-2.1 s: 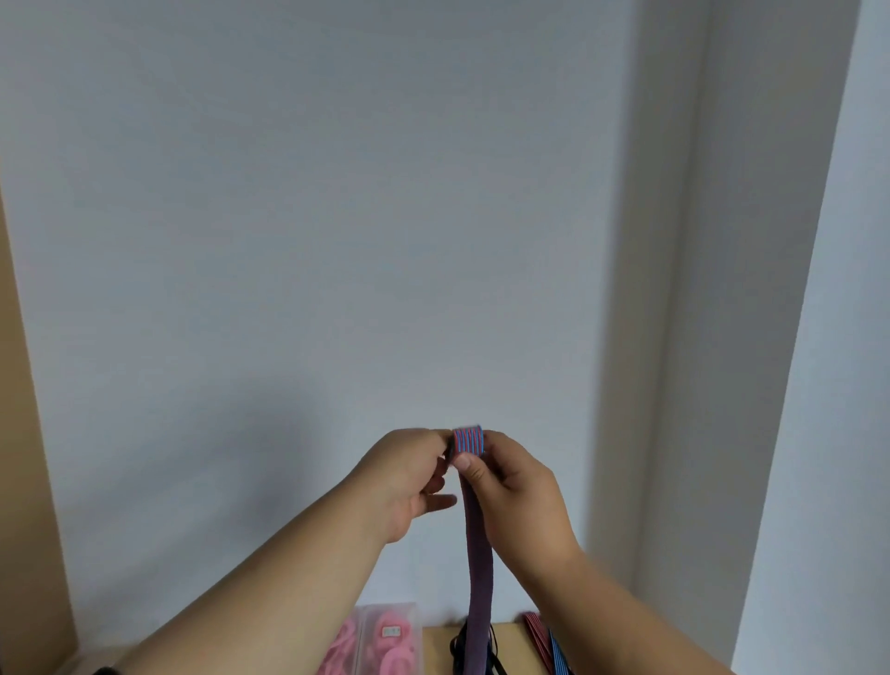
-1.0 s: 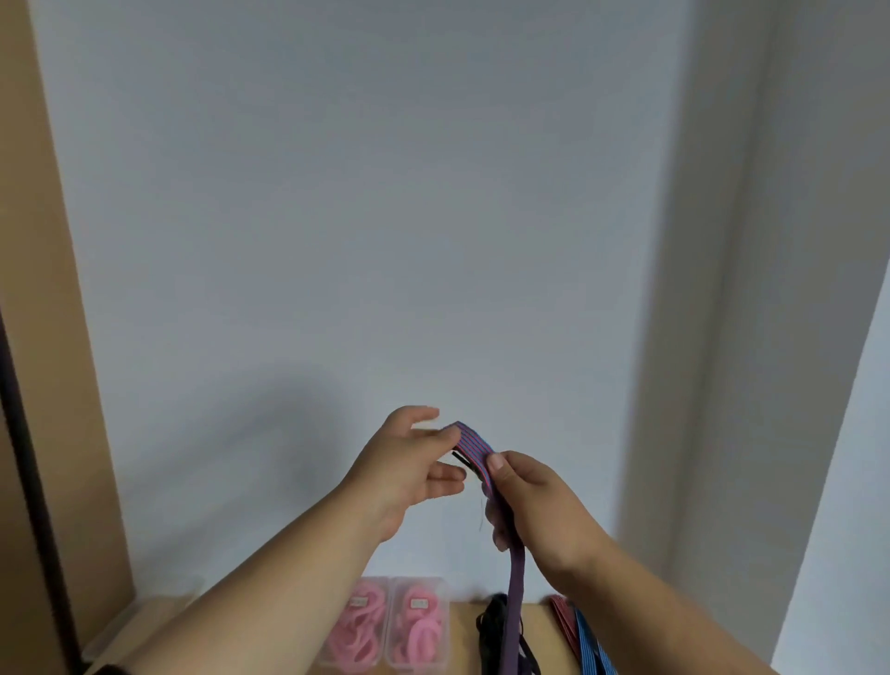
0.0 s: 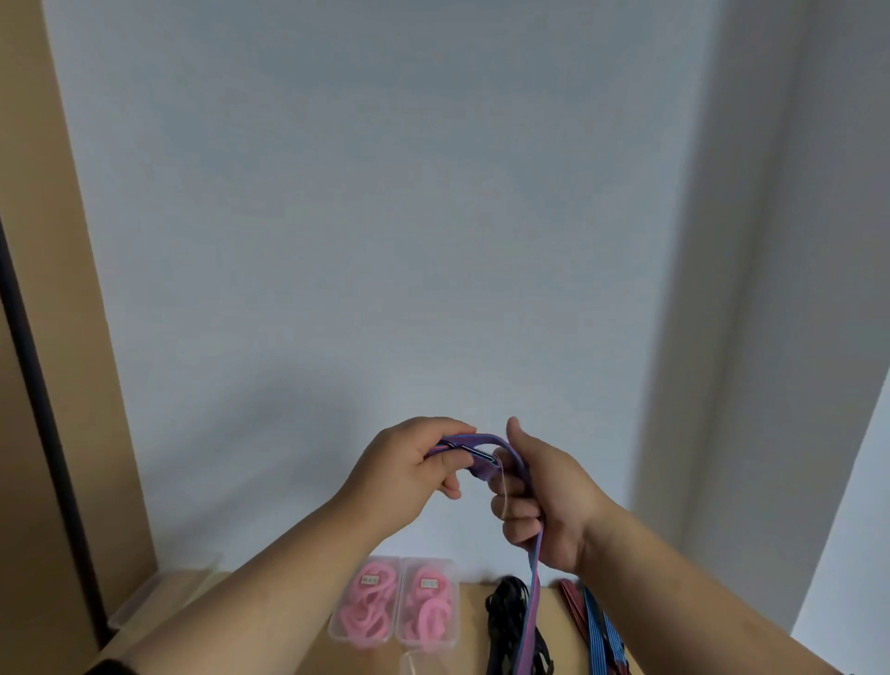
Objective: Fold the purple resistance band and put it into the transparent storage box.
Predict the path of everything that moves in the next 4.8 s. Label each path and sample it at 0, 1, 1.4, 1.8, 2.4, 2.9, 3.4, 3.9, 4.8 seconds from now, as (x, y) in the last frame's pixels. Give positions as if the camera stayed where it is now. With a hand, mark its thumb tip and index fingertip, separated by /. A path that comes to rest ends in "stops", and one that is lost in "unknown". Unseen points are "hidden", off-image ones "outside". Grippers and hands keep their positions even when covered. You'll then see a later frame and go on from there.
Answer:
purple striped resistance band: (515, 470) (485, 524) (480, 517) (471, 508) (446, 488) (443, 500) (451, 464) (453, 477) (443, 526)
left hand: (455, 454)/(475, 436) (473, 429)/(474, 435) (465, 468)/(467, 451) (444, 480)/(437, 452) (438, 488)/(434, 500) (443, 465)/(445, 497) (440, 466)/(455, 487) (450, 479)/(460, 493) (432, 517)/(438, 516)
right hand: (506, 419)/(499, 464) (463, 453)/(455, 497) (455, 488)/(433, 490) (449, 467)/(446, 499) (453, 486)/(460, 504) (445, 499)/(461, 521) (442, 489)/(448, 484) (441, 497)/(444, 483) (453, 490)/(451, 527)

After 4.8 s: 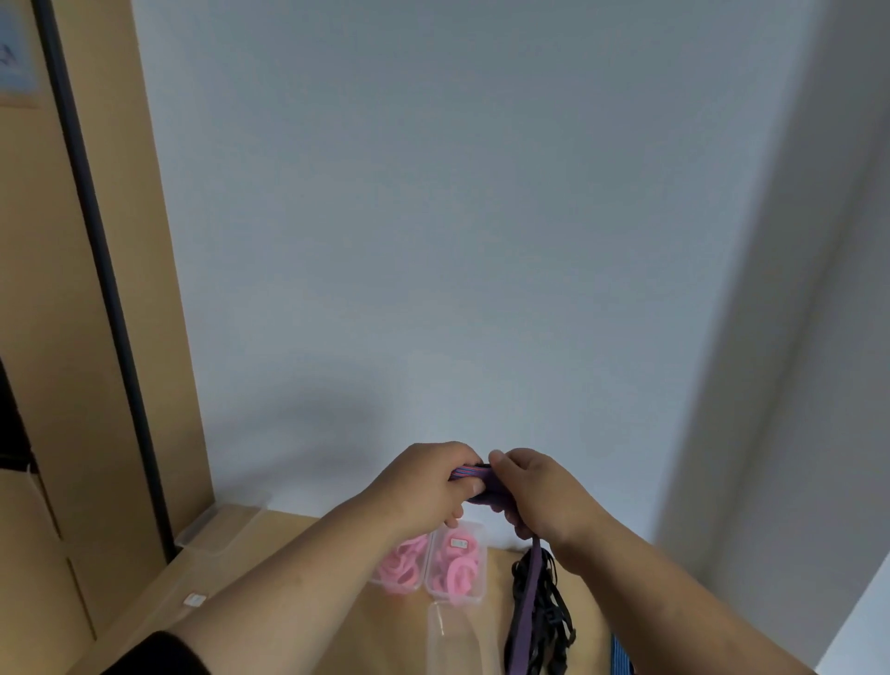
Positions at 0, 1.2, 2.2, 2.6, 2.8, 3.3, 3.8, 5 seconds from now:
purple striped resistance band: (484, 486) (507, 551) (511, 489) (489, 445) (489, 442) (480, 458) (485, 447) (471, 452)
left hand: (474, 476)/(479, 476) (470, 520)/(496, 536) (497, 500)/(501, 459) (467, 446)/(480, 431) (476, 453)/(480, 439) (458, 450)/(464, 440) (466, 462)/(471, 454) (462, 473)/(462, 436)
right hand: (496, 453)/(492, 487) (486, 501)/(496, 505) (490, 476)/(489, 481) (480, 463)/(463, 458) (490, 454)/(478, 476) (475, 457)/(462, 483) (488, 438)/(473, 462) (483, 438)/(469, 485)

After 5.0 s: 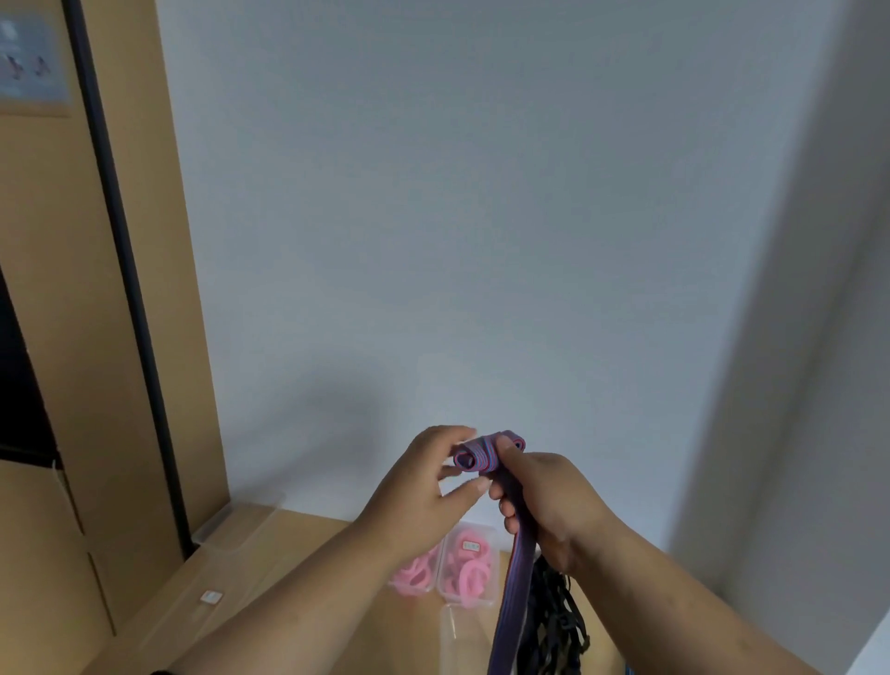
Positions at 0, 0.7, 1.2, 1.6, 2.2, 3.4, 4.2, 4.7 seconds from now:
purple striped resistance band: (487, 454) (479, 473) (476, 467) (463, 459) (476, 469) (483, 467) (473, 482) (464, 465)
left hand: (477, 474)/(477, 438) (460, 470)/(453, 468) (465, 472)/(465, 463) (464, 467)/(463, 454) (473, 490)/(477, 457) (467, 476)/(475, 481) (462, 493)/(470, 459) (448, 470)/(448, 478)
right hand: (498, 440)/(484, 487) (493, 447)/(476, 502) (489, 455)/(482, 488) (481, 476)/(471, 497) (493, 454)/(490, 491) (484, 455)/(458, 500) (475, 458)/(458, 502) (470, 471)/(455, 507)

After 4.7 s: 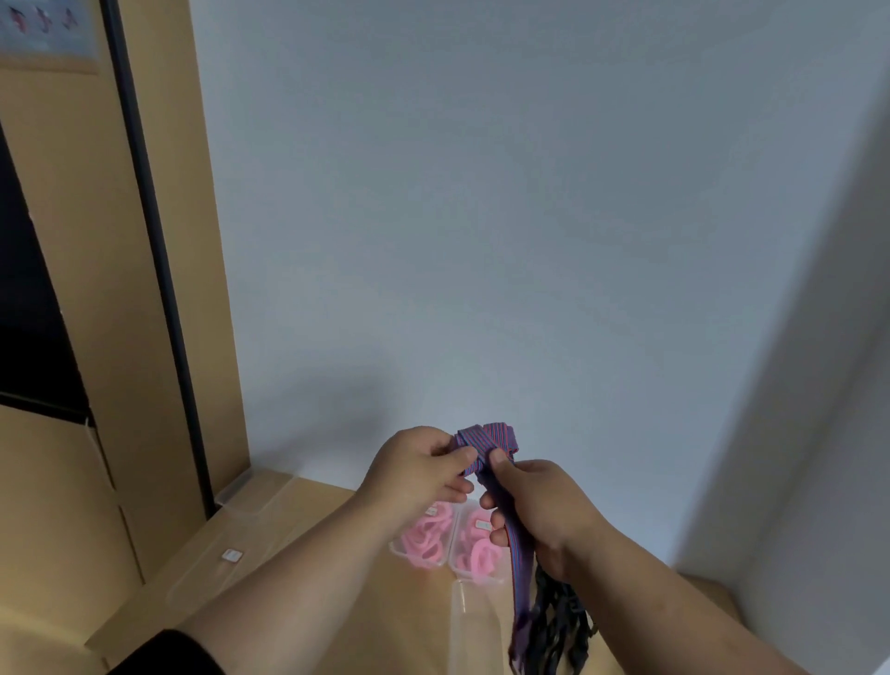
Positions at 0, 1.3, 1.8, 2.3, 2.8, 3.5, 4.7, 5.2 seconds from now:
purple striped resistance band: (485, 447) (476, 488) (486, 463) (472, 474) (494, 479) (501, 461) (496, 489) (489, 504)
left hand: (469, 450)/(469, 459) (462, 493)/(477, 465) (469, 470)/(454, 437) (478, 491)/(475, 463) (495, 534)/(480, 477) (464, 487)/(475, 505) (486, 518)/(488, 442) (486, 511)/(493, 498)
right hand: (491, 453)/(475, 488) (486, 453)/(473, 511) (499, 449)/(501, 491) (491, 453)/(476, 495) (504, 453)/(479, 483) (488, 464)/(504, 459) (486, 479)/(479, 492) (503, 473)/(524, 519)

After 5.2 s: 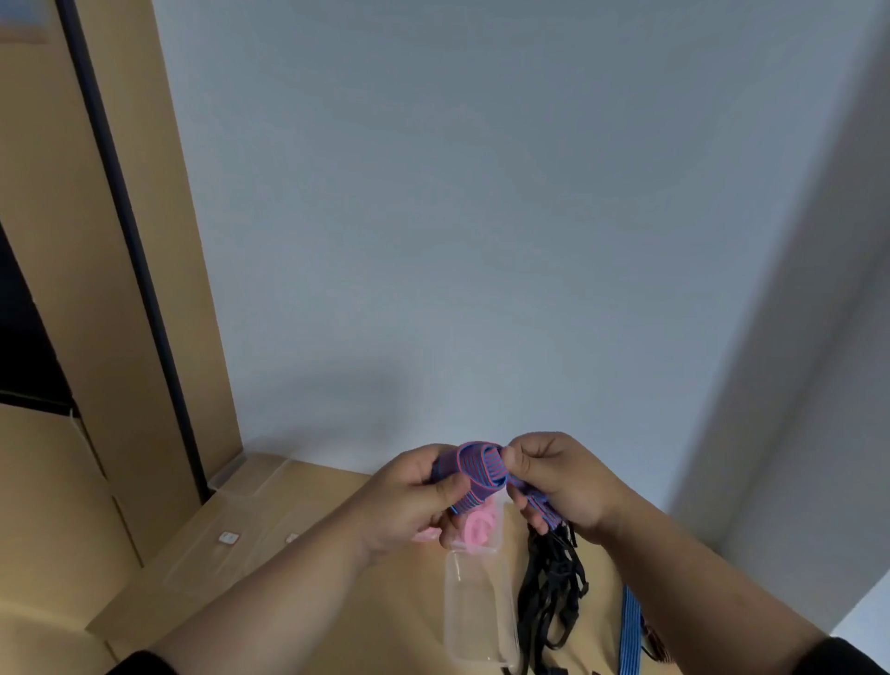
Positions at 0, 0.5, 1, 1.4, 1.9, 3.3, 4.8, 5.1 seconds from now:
purple striped resistance band: (477, 473) (465, 460) (457, 470) (460, 472) (444, 476) (448, 496) (419, 526) (453, 544)
left hand: (473, 480)/(481, 468) (468, 466)/(466, 451) (458, 447)/(473, 460) (467, 468)/(471, 463) (451, 472)/(470, 479) (450, 504)/(466, 493) (413, 520)/(421, 509) (447, 536)/(448, 528)
right hand: (490, 442)/(511, 486) (479, 473)/(475, 507) (477, 514)/(439, 478) (491, 485)/(466, 466) (458, 508)/(432, 495) (454, 516)/(471, 453) (425, 521)/(410, 516) (467, 525)/(447, 525)

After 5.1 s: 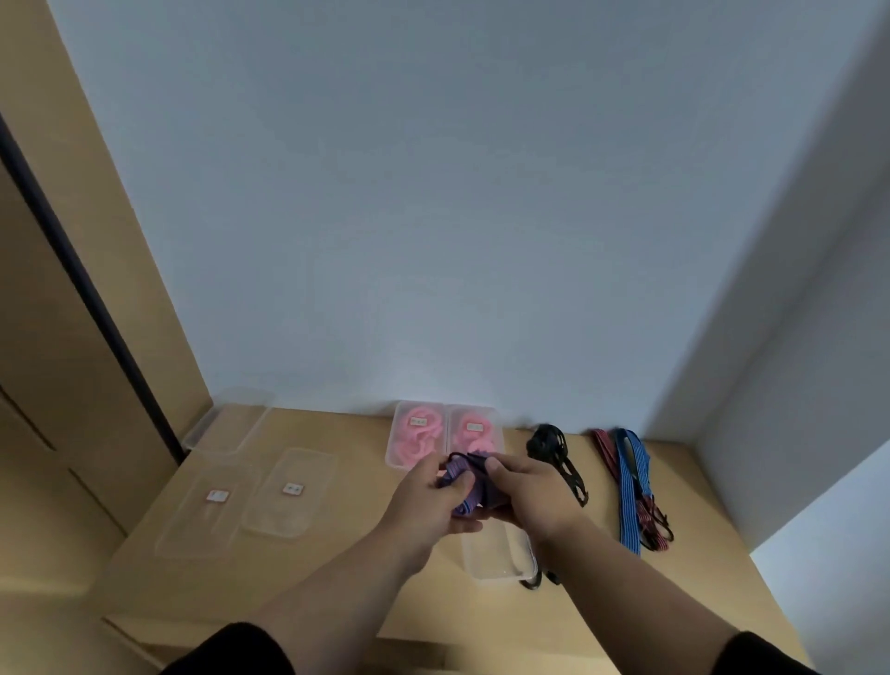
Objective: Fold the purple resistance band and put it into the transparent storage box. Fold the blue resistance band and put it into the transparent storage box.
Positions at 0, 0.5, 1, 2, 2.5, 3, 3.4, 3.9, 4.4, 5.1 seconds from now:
purple striped resistance band: (471, 482) (486, 504) (478, 506) (463, 504) (463, 504) (463, 504) (463, 504) hidden hidden hidden
blue striped resistance band: (631, 480) (631, 480) (631, 480) (631, 480) (631, 480) (640, 482) (677, 432) (679, 362) (649, 340) (660, 357)
red striped resistance band: (642, 508) (642, 508) (642, 508) (642, 508) (642, 508) (642, 508) (642, 508) (642, 508) (671, 467) (661, 491)
left hand: (470, 476)/(468, 468) (491, 499)/(494, 486) (483, 504)/(481, 491) (546, 454)/(542, 450) (636, 514)/(627, 512) (648, 530)/(641, 529) (689, 424)/(696, 430) (667, 371)/(671, 385) (638, 407)/(634, 417) (658, 460)/(646, 456)
right hand: (491, 464)/(470, 466) (497, 477)/(490, 487) (494, 496)/(499, 499) (576, 465)/(568, 471) (675, 504)/(670, 507) (669, 513)/(672, 519) (663, 458)/(664, 430) (668, 389)/(660, 404) (686, 336)/(684, 351) (695, 352)/(689, 355)

